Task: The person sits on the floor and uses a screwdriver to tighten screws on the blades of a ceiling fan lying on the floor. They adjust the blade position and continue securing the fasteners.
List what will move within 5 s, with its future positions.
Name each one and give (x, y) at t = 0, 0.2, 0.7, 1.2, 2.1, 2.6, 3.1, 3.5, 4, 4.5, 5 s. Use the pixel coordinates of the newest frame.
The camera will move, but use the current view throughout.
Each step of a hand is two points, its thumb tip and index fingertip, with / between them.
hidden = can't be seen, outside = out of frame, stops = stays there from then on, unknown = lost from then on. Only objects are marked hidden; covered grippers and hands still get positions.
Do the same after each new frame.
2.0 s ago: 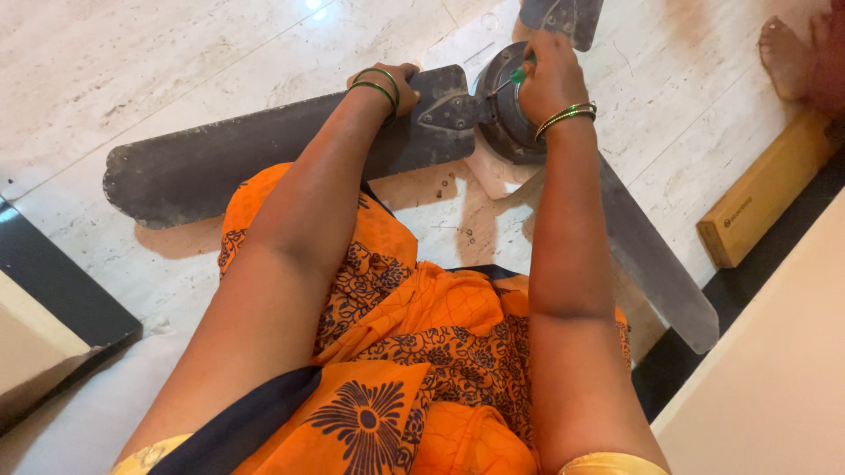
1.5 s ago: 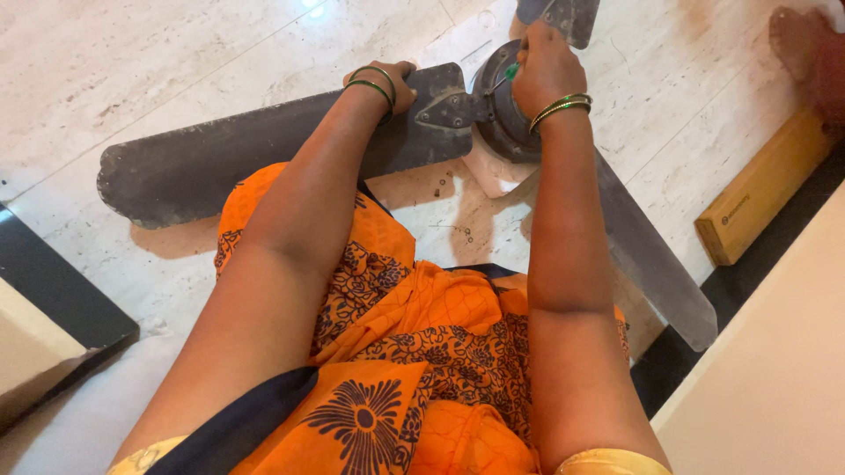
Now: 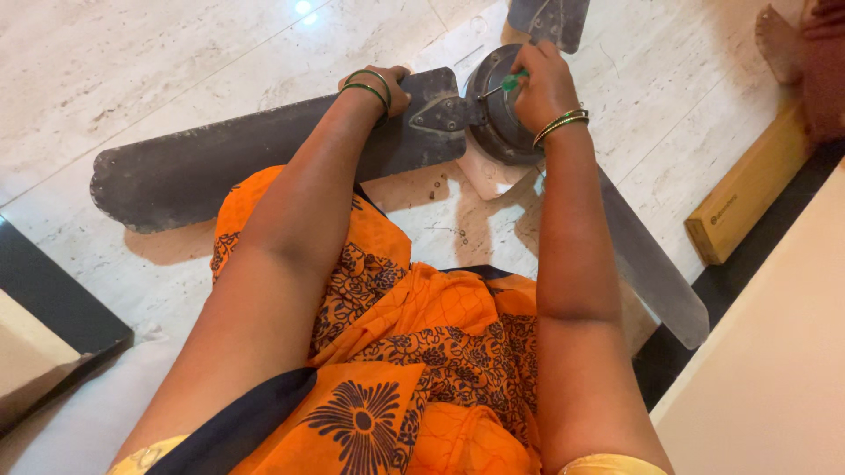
green-handled screwdriver: (510, 83) (512, 83) (497, 79) (511, 80) (495, 85) (527, 76) (515, 80) stops
right hand: (526, 79)/(519, 71) (525, 80)/(519, 62) (505, 66)/(517, 47) (516, 70)/(519, 57) (502, 65)/(517, 55) (536, 61)/(548, 55) (525, 68)/(533, 60) (523, 67)/(535, 63) (516, 64)/(528, 59) (517, 74)/(518, 67) (519, 74)/(511, 64)

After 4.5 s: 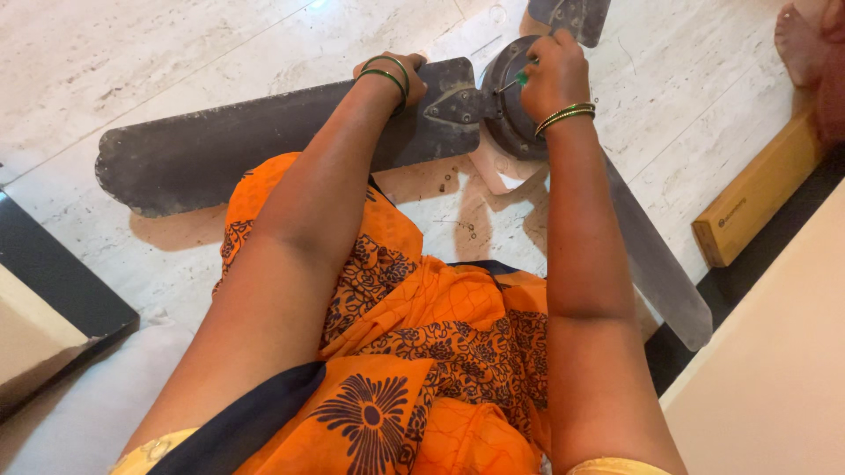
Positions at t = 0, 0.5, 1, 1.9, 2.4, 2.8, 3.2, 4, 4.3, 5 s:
dark grey three-blade ceiling fan: (519, 100) (519, 101) (519, 101) (536, 101) (534, 100) (535, 103) (533, 103) (533, 98) stops
right hand: (532, 69)/(533, 61) (534, 69)/(527, 58) (529, 75)/(532, 58) (496, 94)/(499, 96) (493, 89)/(503, 92) (494, 93)/(504, 99) (496, 94)/(505, 101) (499, 103)/(496, 91) (504, 99)/(506, 83) (498, 85)/(503, 84)

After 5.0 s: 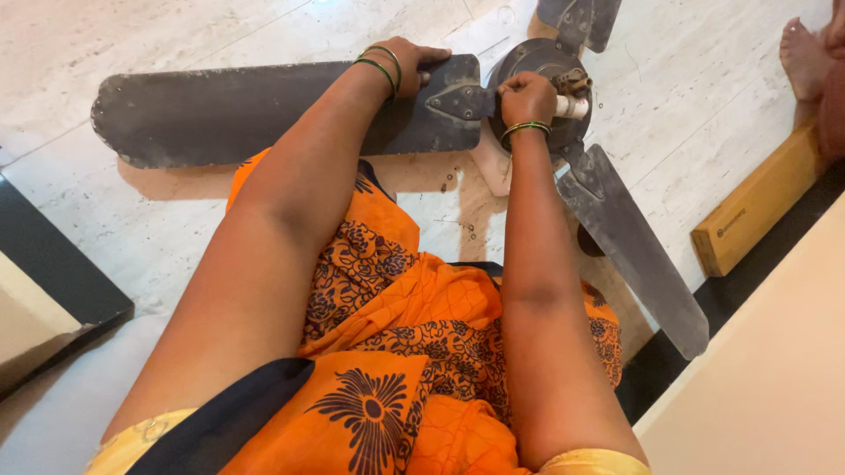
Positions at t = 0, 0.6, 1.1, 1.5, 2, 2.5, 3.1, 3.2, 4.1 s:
green-handled screwdriver: hidden hidden (519, 162) (469, 260) (531, 163) (544, 97) (543, 91) (543, 90) (547, 81)
right hand: (501, 87)/(506, 87) (500, 89)/(505, 89) (532, 103)/(526, 102) (471, 238)/(472, 227) (542, 148)/(549, 140) (562, 96)/(567, 87) (556, 79)/(566, 82) (558, 76)/(568, 80) (558, 60)/(575, 68)

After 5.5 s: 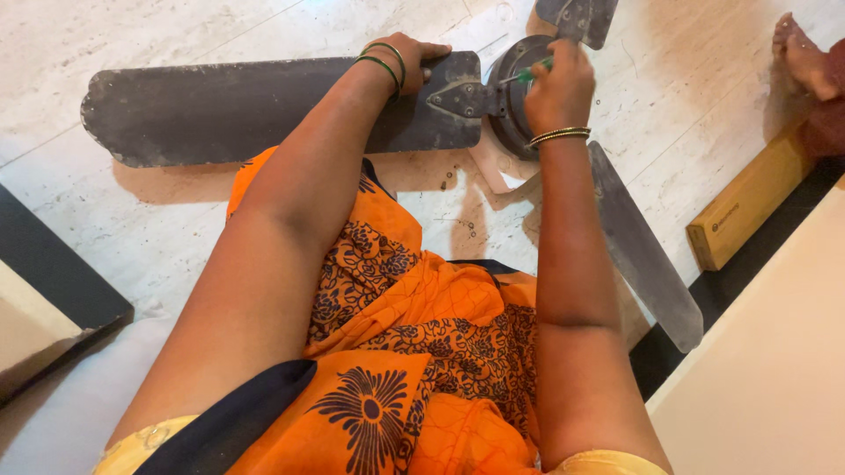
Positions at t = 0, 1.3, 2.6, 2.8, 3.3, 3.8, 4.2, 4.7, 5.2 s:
green-handled screwdriver: (528, 74) (544, 76) (532, 70) (556, 129) (538, 140) (521, 151) (510, 158) (511, 165) hidden
right hand: (537, 67)/(549, 51) (562, 72)/(562, 61) (551, 66)/(553, 57) (571, 57)/(581, 86) (503, 92)/(510, 93) (501, 83)/(512, 86) (503, 92)/(507, 90) (503, 83)/(513, 85) (503, 88)/(505, 86)

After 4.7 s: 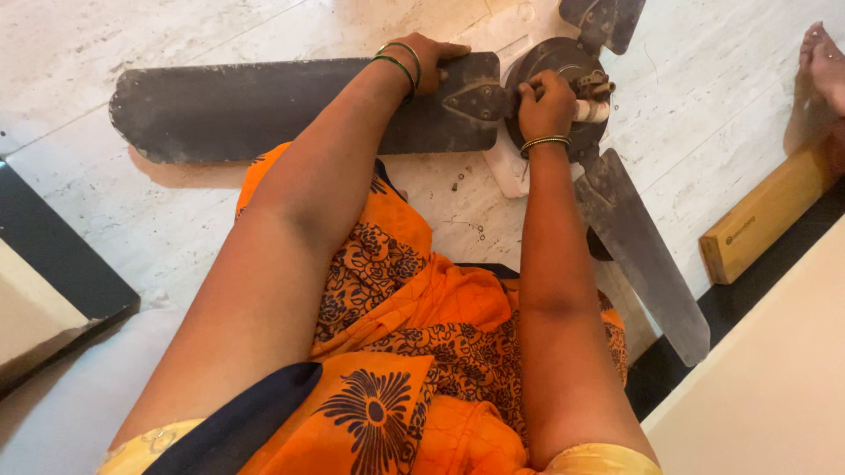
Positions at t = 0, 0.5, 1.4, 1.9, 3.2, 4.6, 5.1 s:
green-handled screwdriver: (526, 169) hidden hidden hidden hidden (579, 98) (577, 90)
right hand: (523, 85)/(533, 87) (523, 90)/(525, 88) (527, 87)/(526, 86) (521, 87)/(532, 86) (528, 82)/(538, 75) (599, 98)/(602, 87) (596, 78)/(604, 74)

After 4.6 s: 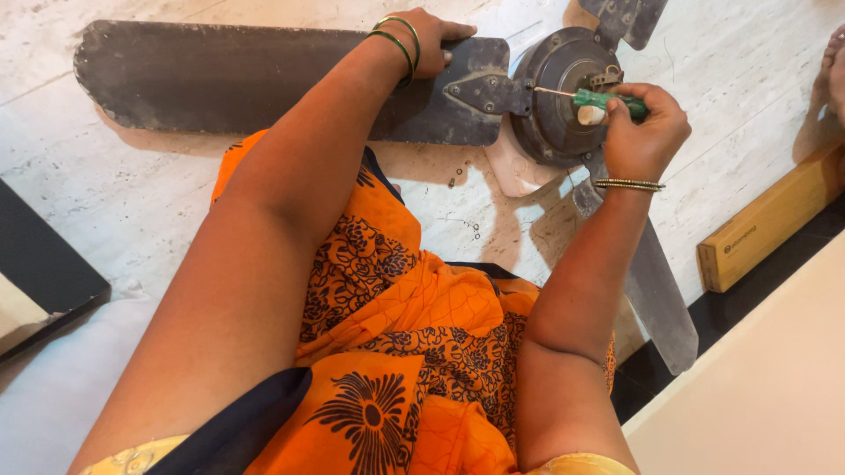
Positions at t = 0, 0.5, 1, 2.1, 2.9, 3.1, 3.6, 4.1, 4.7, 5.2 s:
green-handled screwdriver: (591, 100) (590, 91) (589, 89) (569, 75) (570, 79) (570, 78) (563, 80) (569, 76) (574, 81) (572, 74)
right hand: (613, 102)/(617, 91) (612, 81)/(621, 77) (610, 75)/(618, 76) (579, 58)/(593, 64) (584, 65)/(602, 59) (583, 72)/(591, 62) (568, 68)/(597, 51) (576, 65)/(586, 65) (588, 61)/(602, 66) (582, 64)/(589, 58)

